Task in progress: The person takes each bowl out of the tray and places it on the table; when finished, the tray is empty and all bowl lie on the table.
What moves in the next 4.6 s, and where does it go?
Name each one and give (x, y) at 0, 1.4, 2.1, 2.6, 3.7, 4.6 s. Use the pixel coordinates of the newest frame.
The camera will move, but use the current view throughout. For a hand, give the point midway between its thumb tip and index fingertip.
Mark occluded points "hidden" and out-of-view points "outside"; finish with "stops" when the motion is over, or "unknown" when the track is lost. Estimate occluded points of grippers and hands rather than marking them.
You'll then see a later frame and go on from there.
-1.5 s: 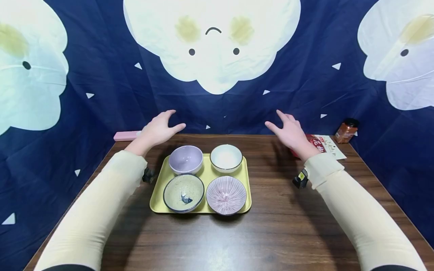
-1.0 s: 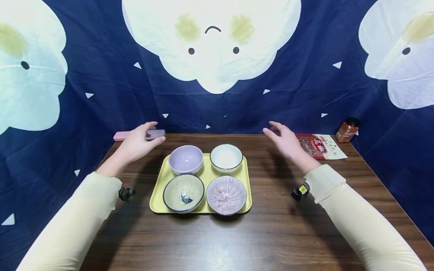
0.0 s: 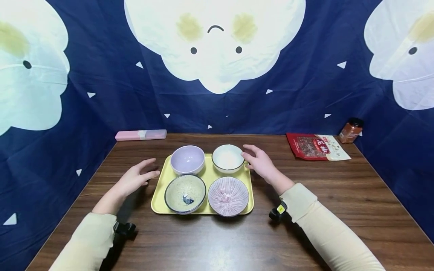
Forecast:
white bowl with dark rim: (228, 159) (228, 159) (235, 158) (255, 161) (280, 171) (280, 167)
left hand: (150, 166) (155, 175) stops
right hand: (237, 149) (235, 155) (244, 155) (265, 159) (289, 168) (284, 147)

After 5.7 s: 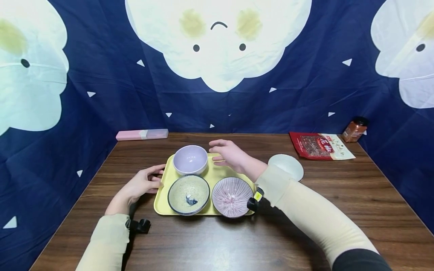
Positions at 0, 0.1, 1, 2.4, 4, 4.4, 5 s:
lavender bowl: (191, 160) (191, 160) (191, 160) (225, 147) (330, 162) (332, 168) (333, 172)
right hand: (204, 148) (202, 149) (198, 156) (235, 144) (343, 166) (344, 175) (343, 178)

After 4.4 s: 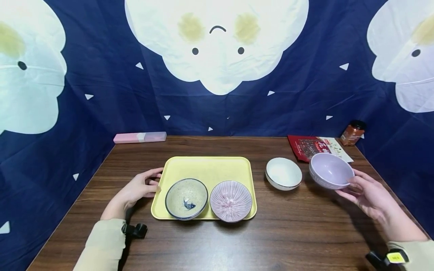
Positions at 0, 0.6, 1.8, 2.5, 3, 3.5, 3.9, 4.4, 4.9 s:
right hand: (343, 178) (342, 181) (360, 170) (310, 166) (265, 176) (248, 181) (241, 185) (237, 192) (238, 193)

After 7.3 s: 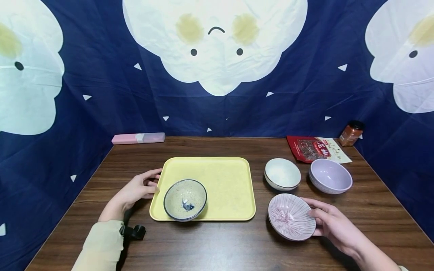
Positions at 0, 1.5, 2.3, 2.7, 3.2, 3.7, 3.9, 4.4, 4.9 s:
speckled bowl with blue fish: (185, 200) (185, 200) (185, 200) (185, 200) (185, 200) (186, 200) (186, 200) (186, 200) (192, 194)
right hand: (298, 208) (307, 193) (256, 171) (218, 169) (198, 180) (192, 190) (193, 190) (193, 190) (201, 183)

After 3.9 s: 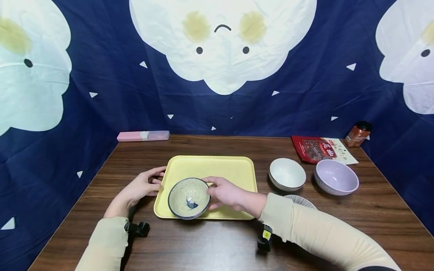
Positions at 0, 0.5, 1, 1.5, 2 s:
speckled bowl with blue fish: (190, 199) (190, 199) (196, 193) (218, 191) (258, 190)
right hand: (197, 189) (197, 188) (205, 182) (228, 180) (268, 180)

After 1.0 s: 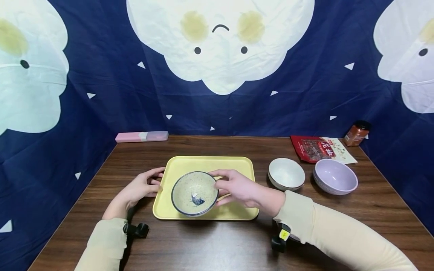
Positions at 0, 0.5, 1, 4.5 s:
speckled bowl with blue fish: (195, 193) (217, 192) (257, 191) (354, 223)
right hand: (204, 182) (227, 180) (267, 180) (376, 208)

